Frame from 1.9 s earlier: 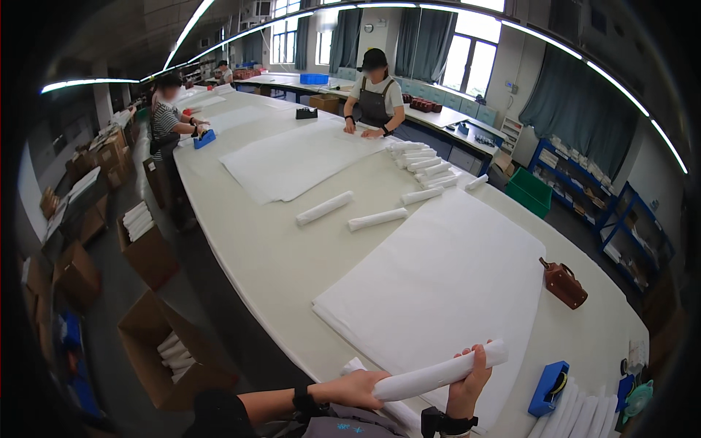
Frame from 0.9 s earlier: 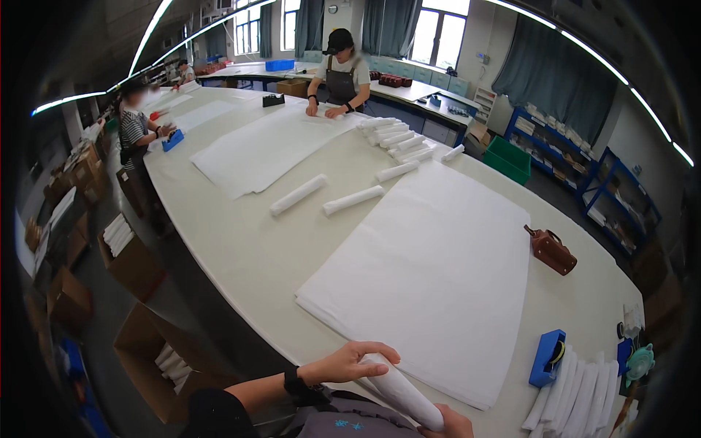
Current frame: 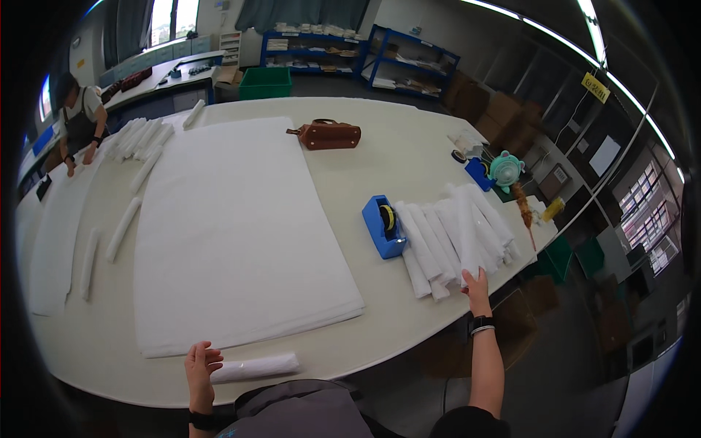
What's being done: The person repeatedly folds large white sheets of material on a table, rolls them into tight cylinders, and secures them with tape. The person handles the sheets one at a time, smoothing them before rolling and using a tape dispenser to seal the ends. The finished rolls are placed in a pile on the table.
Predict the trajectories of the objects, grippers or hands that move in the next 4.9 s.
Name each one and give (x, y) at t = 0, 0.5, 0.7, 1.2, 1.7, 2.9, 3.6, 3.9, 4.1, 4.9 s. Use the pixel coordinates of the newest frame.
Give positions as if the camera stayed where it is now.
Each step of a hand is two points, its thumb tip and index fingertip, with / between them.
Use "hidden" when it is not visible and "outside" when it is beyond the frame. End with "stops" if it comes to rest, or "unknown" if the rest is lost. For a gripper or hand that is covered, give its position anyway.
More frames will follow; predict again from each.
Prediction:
large thin white sheet: (232, 224) (232, 224) (232, 224) (232, 224) (234, 241) (230, 221) (232, 219) (232, 217) (231, 214) (240, 199)
left hand: (198, 342)/(209, 344) (204, 349)/(211, 350) (196, 358)/(201, 357) (196, 357)/(195, 352) (238, 333)/(235, 318) (208, 294)/(197, 288) (180, 310)/(179, 288) (170, 305)/(170, 285) (164, 294)/(165, 285) (165, 263)/(166, 256)
right hand: (463, 270)/(470, 263) (481, 254)/(509, 238) (452, 255)/(464, 244) (244, 320)/(237, 305) (243, 301)/(247, 296) (303, 284)/(301, 275) (323, 267)/(318, 262) (324, 263)/(317, 256) (316, 255)/(310, 247) (317, 232)/(314, 229)

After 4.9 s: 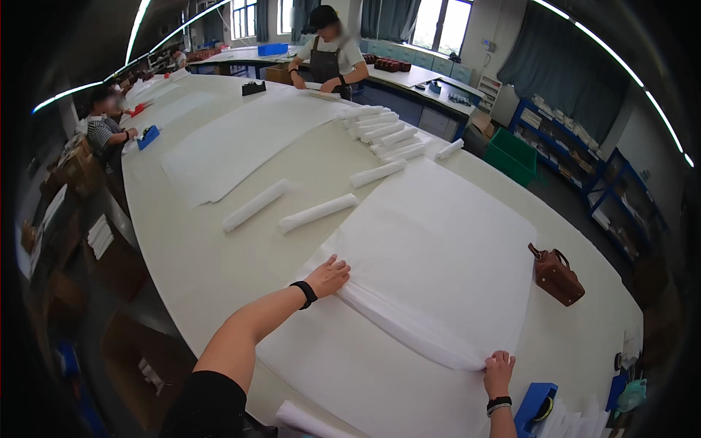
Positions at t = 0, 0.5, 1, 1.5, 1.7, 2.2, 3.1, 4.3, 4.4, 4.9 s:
large thin white sheet: (440, 263) (443, 257) (428, 301) (426, 299) (426, 302) (435, 282) (388, 342) (370, 374) (368, 376) (357, 376)
left hand: (337, 282)/(343, 277) (348, 255)/(356, 249) (287, 339)/(306, 322) (298, 320)/(307, 313) (306, 322)/(316, 319) (320, 286)/(328, 281) (276, 319)/(288, 313) (305, 342)/(296, 329) (307, 342)/(298, 329) (281, 345)/(286, 352)
right hand: (487, 370)/(487, 366) (496, 338)/(495, 333) (467, 423)/(469, 417) (473, 410)/(473, 401) (474, 405)/(468, 398) (489, 383)/(491, 370) (469, 410)/(472, 395) (365, 404)/(400, 370) (332, 396)/(365, 355) (317, 385)/(355, 347)

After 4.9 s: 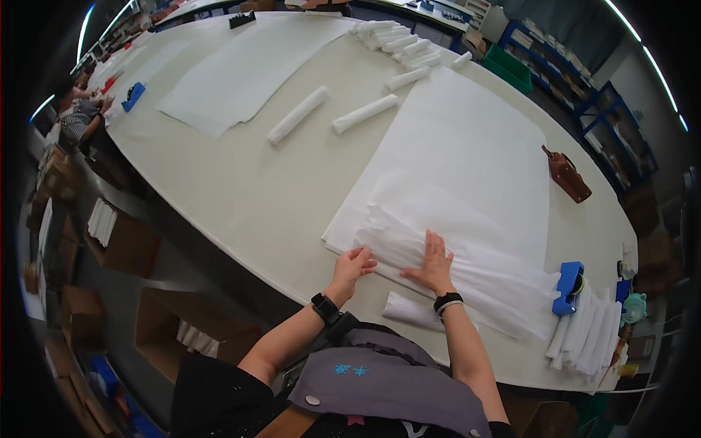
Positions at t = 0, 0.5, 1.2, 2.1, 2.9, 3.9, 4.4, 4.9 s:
large thin white sheet: (444, 254) (437, 253) (465, 265) (466, 276) (466, 271) (469, 276) (469, 271) (470, 270)
left hand: (367, 240)/(368, 248) (394, 239)/(396, 233) (430, 273)/(452, 271) (435, 295)/(450, 260) (445, 308)/(457, 279) (458, 310)/(473, 285) (459, 310)/(473, 285) (467, 310)/(473, 284)
right hand: (400, 276)/(430, 229) (393, 275)/(422, 230) (487, 282)/(490, 271) (471, 329)/(496, 281) (476, 291)/(491, 260) (515, 305)/(518, 291) (505, 331)/(504, 325) (509, 309)/(514, 302)

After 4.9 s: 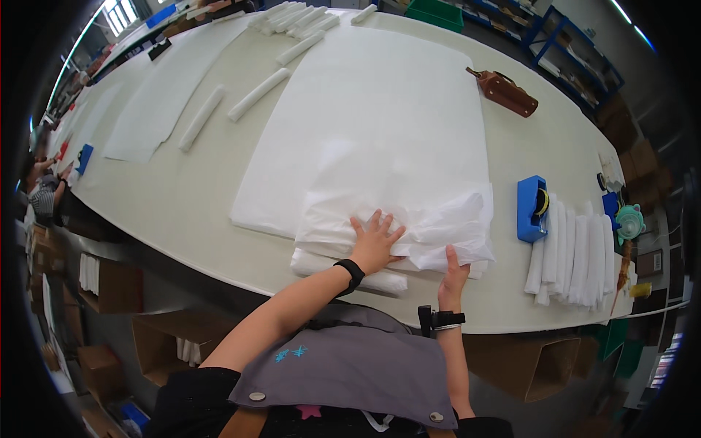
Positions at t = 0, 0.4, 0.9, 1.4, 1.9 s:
large thin white sheet: (392, 214) (354, 205) (356, 205) (360, 204) (362, 206)
left hand: (402, 258)/(402, 228) (401, 258)/(396, 230) (363, 262)/(383, 238) (356, 259)/(371, 216) (355, 264)/(373, 220)
right hand: (450, 247)/(460, 239) (376, 241)/(384, 210) (372, 236)/(379, 213) (374, 226)/(371, 208) (360, 209)/(354, 189)

